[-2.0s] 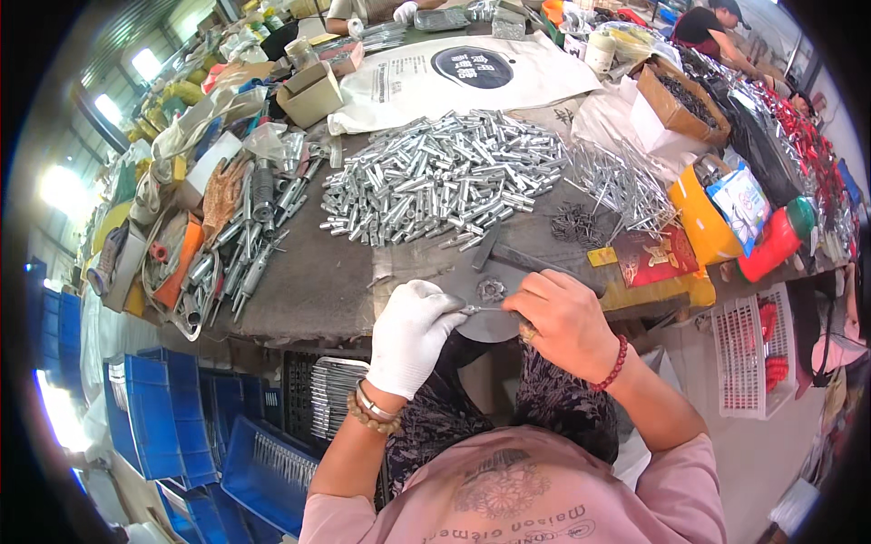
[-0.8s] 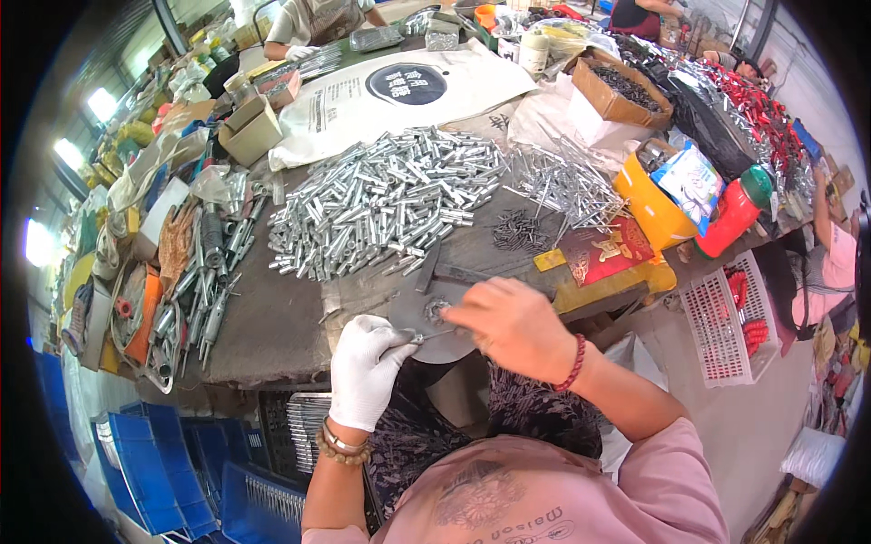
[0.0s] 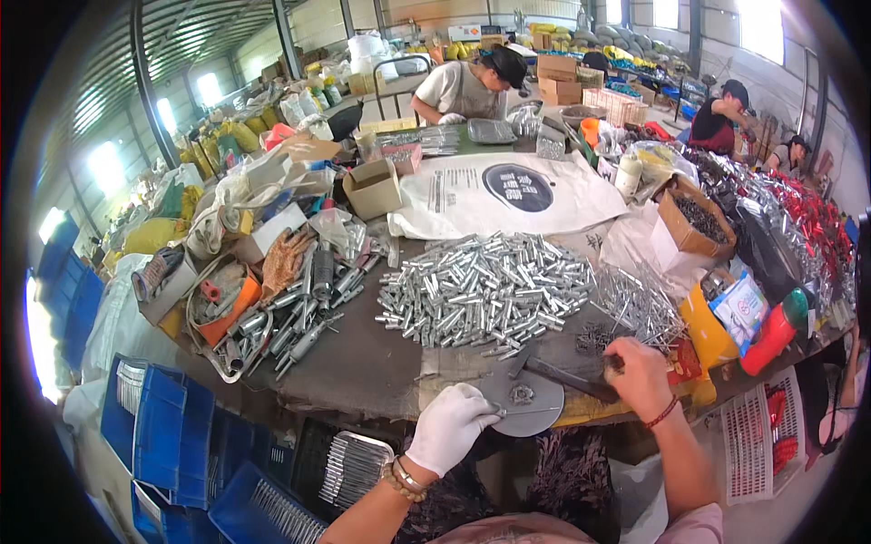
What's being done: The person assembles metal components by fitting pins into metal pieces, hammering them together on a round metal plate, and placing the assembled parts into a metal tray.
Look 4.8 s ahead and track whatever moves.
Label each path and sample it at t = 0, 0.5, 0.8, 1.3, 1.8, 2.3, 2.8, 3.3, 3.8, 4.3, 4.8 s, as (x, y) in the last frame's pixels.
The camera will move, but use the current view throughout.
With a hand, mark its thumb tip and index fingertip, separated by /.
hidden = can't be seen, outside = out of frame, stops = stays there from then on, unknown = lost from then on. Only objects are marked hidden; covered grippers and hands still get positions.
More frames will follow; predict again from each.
dark hammer: (558, 377) (558, 377) (558, 377) (558, 377) (558, 377) (558, 377) (544, 385) (549, 394) (553, 378) stops
silver metal cylinder: (494, 412) (489, 404) (497, 409) (497, 403) (498, 408) (497, 407) (498, 408) (497, 407) (497, 408) (500, 411) (466, 422)
thin metal rod: (531, 411) hidden hidden hidden hidden hidden (533, 409) (529, 406) (532, 405) (515, 445) (479, 469)
left hand: (493, 420)/(489, 412) (492, 416)/(488, 404) (493, 418)/(487, 410) (492, 412)/(486, 406) (492, 418)/(487, 410) (493, 416)/(489, 408) (494, 417)/(491, 407) (494, 417)/(492, 409) (493, 418)/(493, 408) (482, 429)/(474, 401) (471, 442)/(450, 409)
right hand: (609, 370)/(611, 357) (505, 409)/(490, 381) (516, 415)/(500, 387) (525, 403)/(517, 376) (522, 406)/(508, 377) (508, 416)/(492, 386) (569, 410)/(550, 377) (570, 424)/(548, 399) (572, 402)/(552, 375) (523, 472)/(518, 451) (515, 492)/(499, 455)

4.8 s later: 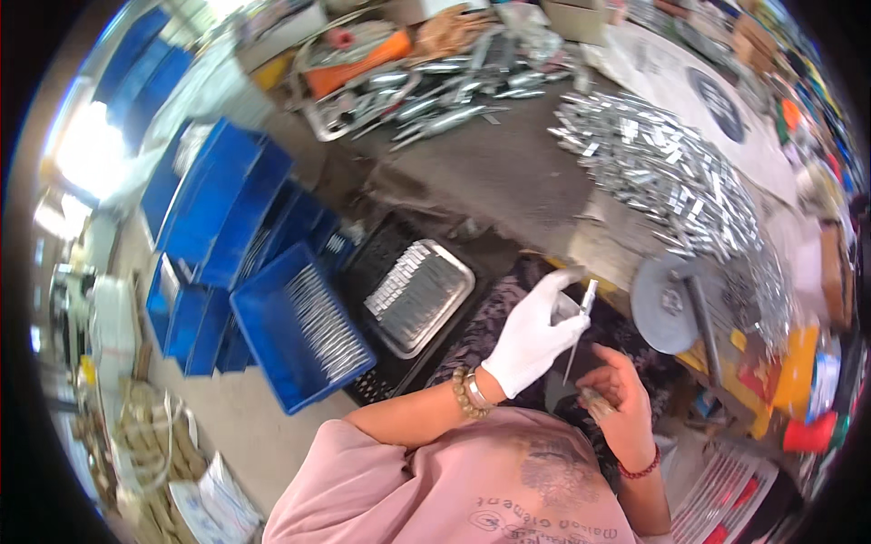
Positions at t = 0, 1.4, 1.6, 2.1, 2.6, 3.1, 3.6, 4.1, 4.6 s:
silver metal cylinder: hidden hidden hidden (624, 267) (630, 303) stops
thin metal rod: hidden hidden hidden hidden (671, 327) (646, 316) (640, 314) (654, 323) (657, 326)
left hand: (583, 323)/(575, 273) (612, 240)/(614, 227) (643, 239)/(648, 232) (610, 268)/(622, 248) (623, 308)/(630, 296) stops
right hand: (583, 401)/(593, 352) (568, 390)/(568, 360) (609, 400)/(615, 369) (747, 334)/(747, 327) (685, 352)/(686, 332) (662, 338)/(660, 325) (655, 335)/(652, 320) (740, 347)/(746, 331) (729, 329)/(736, 324)

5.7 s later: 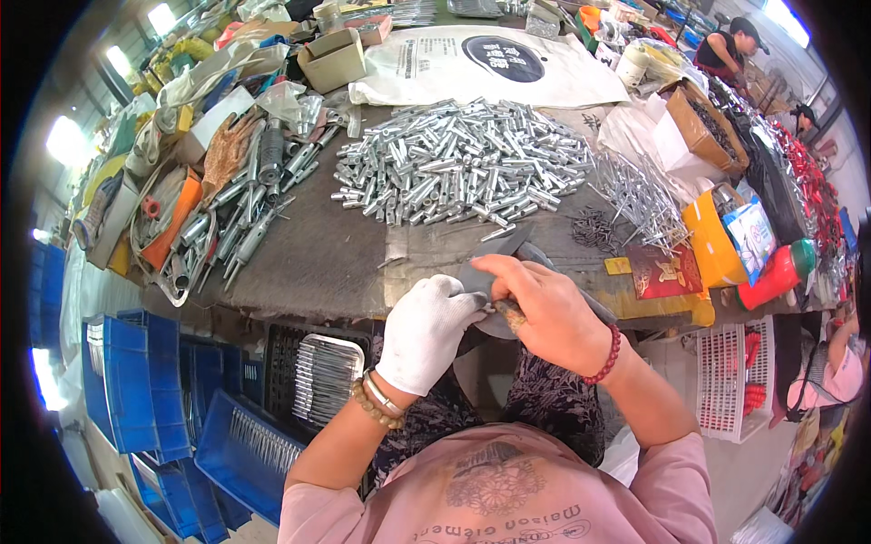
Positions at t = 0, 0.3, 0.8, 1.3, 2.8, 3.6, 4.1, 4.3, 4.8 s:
dark hammer: (544, 262) (544, 262) (552, 275) (530, 304) (546, 273) stops
silver metal cylinder: (485, 306) (484, 306) (483, 305) (480, 306) (321, 373) hidden hidden hidden hidden
thin metal rod: hidden hidden (525, 307) (506, 306) hidden hidden hidden hidden hidden
silver metal cylinder: hidden hidden hidden hidden hidden hidden hidden (491, 230) (440, 266)
left hand: (476, 316)/(476, 303) (476, 312)/(474, 300) (474, 315)/(477, 299) (478, 317)/(474, 304) (333, 379)/(312, 371) (274, 380)/(265, 377) (476, 241)/(473, 228) (478, 235)/(486, 225) (416, 276)/(419, 254)
right hand: (511, 307)/(480, 263) (504, 310)/(465, 272) (570, 303)/(559, 254) (558, 332)/(531, 295) (499, 393)/(481, 350) (489, 393)/(473, 366) (499, 404)/(482, 380) (513, 403)/(498, 379) (657, 273)/(658, 261)

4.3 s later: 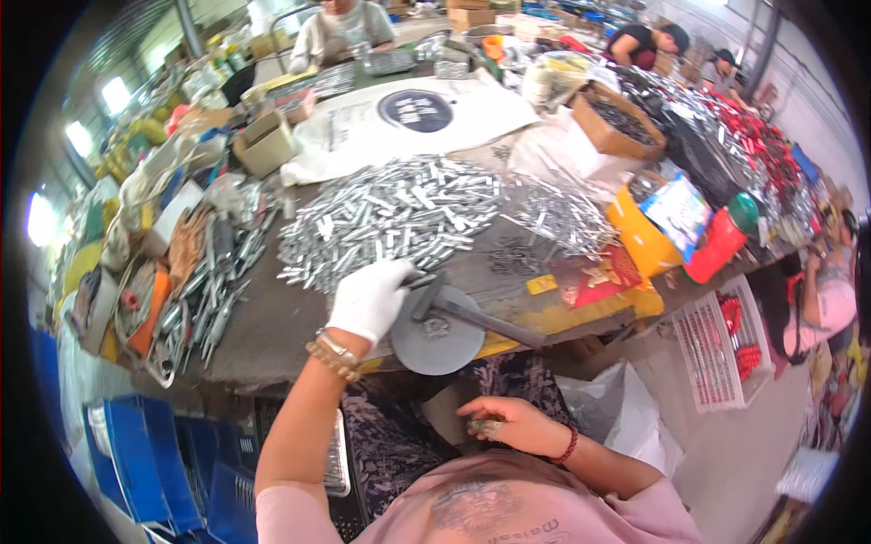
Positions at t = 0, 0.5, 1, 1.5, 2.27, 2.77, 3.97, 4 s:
silver metal cylinder: (419, 280) (378, 322) (389, 338) (420, 350) (417, 352) (415, 353) (423, 351) (422, 350)
thin metal rod: hidden hidden (490, 303) (446, 342) (441, 347) (454, 345) (446, 348) (439, 349)
left hand: (408, 287)/(414, 277) (359, 335)/(357, 316) (376, 353)/(386, 331) (415, 359)/(413, 349) stops
right hand: (477, 432)/(459, 413) (588, 280)/(586, 268) (498, 293)/(503, 273) (473, 357)/(468, 352) (470, 344)/(462, 345) (491, 322)/(484, 312) (459, 338)/(441, 322) (445, 348)/(422, 331)

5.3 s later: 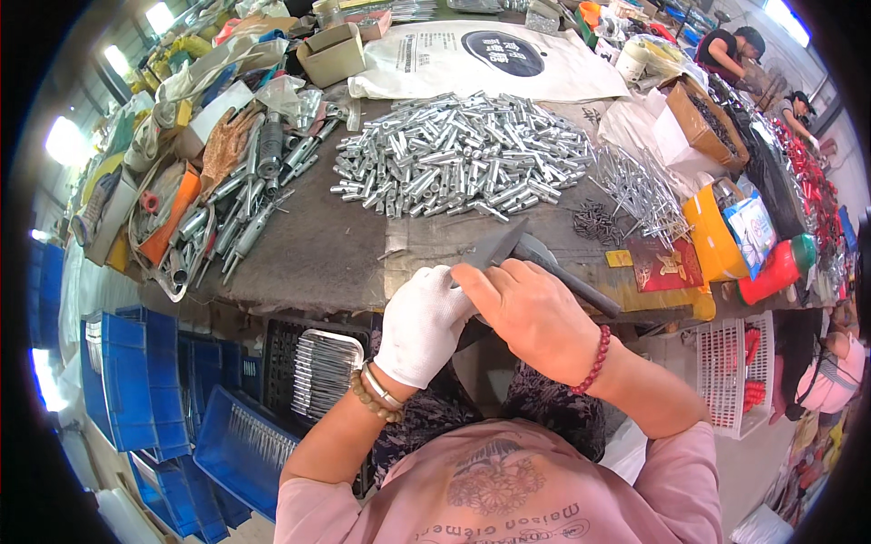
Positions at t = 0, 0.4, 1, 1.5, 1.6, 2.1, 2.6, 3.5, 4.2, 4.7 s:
dark hammer: (553, 268) (549, 265) (541, 294) (543, 277) (549, 270) stops
silver metal cylinder: hidden (487, 297) (484, 296) (482, 298) (483, 299) (488, 298) (446, 312) hidden hidden hidden
thin metal rod: hidden (526, 299) (506, 296) (518, 292) (519, 295) (505, 340) (466, 364) hidden hidden hidden
left hand: (472, 306)/(477, 285) (477, 310)/(477, 296) (476, 309)/(474, 297) (475, 308)/(477, 295) (477, 308)/(478, 295) (462, 324)/(455, 286) (457, 335)/(426, 291) (315, 383)/(300, 382) (375, 202)/(377, 178) (423, 248)/(421, 206)
right hand: (491, 304)/(460, 264) (567, 284)/(556, 238) (572, 328)/(545, 293) (565, 299)/(547, 263) (563, 298)/(548, 269) (522, 374)/(512, 349) (494, 396)/(480, 356) (506, 388)/(488, 366) (498, 401)/(483, 375) (667, 256)/(668, 245)

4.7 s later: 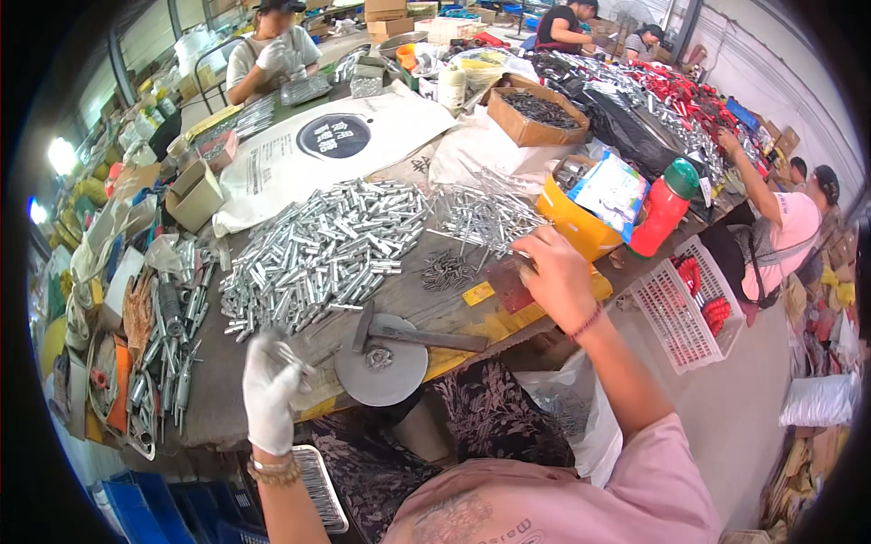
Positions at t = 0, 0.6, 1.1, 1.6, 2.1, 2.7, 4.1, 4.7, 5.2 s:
silver metal cylinder: (294, 359) (324, 380) (349, 379) (354, 383) (357, 386) (350, 391) (361, 388) stops
thin metal rod: hidden (451, 240) (384, 369) (380, 377) (378, 379) (383, 375) hidden hidden hidden
left hand: (295, 365)/(282, 329) (327, 387)/(314, 368) (351, 385)/(341, 381) (354, 393)/(350, 382) (354, 397)/(350, 384) (351, 401)/(344, 393) (360, 395)/(352, 392) stops
right hand: (523, 263)/(517, 253) (473, 282)/(474, 276) (396, 378)/(389, 362) (415, 372)/(402, 369) (412, 374)/(403, 374) (426, 351)/(410, 343) unknown

